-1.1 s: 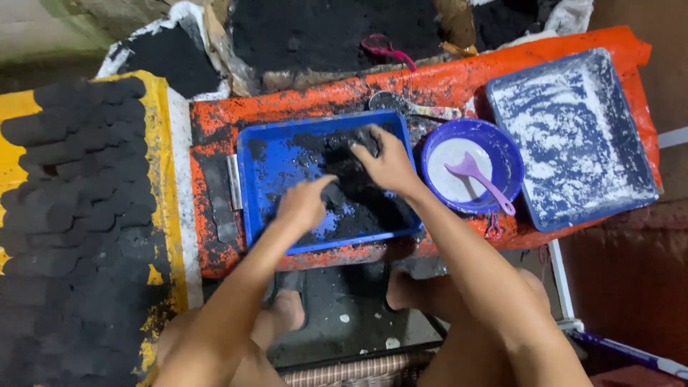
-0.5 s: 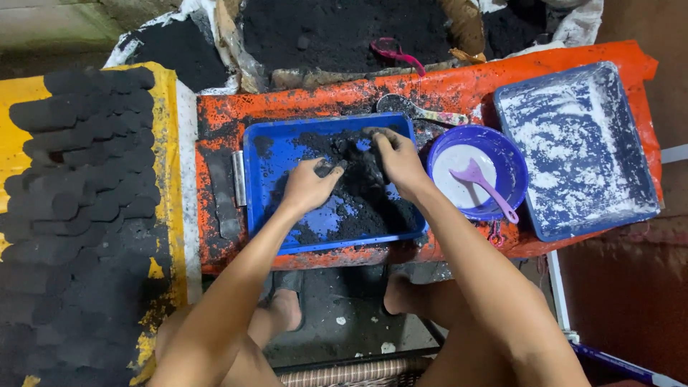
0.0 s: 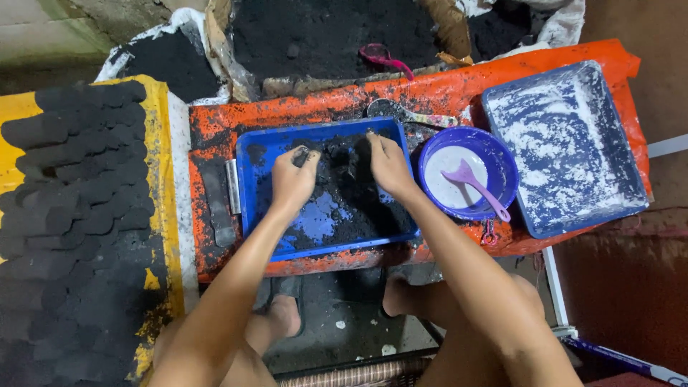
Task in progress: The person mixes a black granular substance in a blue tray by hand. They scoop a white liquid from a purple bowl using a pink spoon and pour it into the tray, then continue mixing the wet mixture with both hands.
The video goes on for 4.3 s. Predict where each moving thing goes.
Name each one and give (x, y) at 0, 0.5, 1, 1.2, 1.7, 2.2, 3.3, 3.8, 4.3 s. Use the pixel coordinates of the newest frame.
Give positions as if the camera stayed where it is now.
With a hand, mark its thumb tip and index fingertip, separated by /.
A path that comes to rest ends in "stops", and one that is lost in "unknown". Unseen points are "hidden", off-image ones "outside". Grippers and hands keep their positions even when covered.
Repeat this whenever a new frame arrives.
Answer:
wet black granular mixture: (344, 170) (336, 171) (330, 172) (331, 170) (317, 171) (328, 170) (347, 170) (341, 171) (334, 170)
left hand: (314, 159)/(317, 173) (313, 170)/(307, 159) (294, 151)/(299, 152) (287, 153)/(291, 151) (287, 141)/(291, 152) (320, 153)/(316, 147) (332, 162)/(326, 157) (309, 153)/(314, 146) (299, 150)/(305, 157)
right hand: (375, 137)/(361, 156) (350, 193)/(357, 156) (356, 168)/(356, 166) (349, 162)/(355, 172) (319, 200)/(318, 186) (325, 181)/(335, 161) (370, 128)/(366, 137) (370, 132)/(370, 136) (359, 176)/(366, 154)

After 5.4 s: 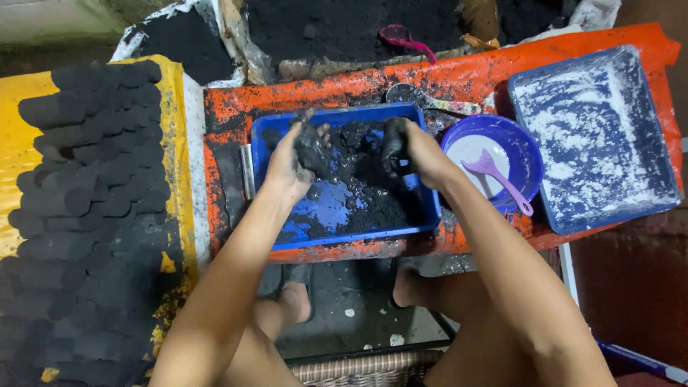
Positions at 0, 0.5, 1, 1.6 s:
left hand: (301, 118)/(316, 121) (290, 118)/(310, 132) (304, 125)/(324, 146) (338, 146)/(342, 146)
right hand: (399, 124)/(383, 131) (392, 117)/(383, 125) (400, 108)/(387, 121) (399, 115)/(401, 116)

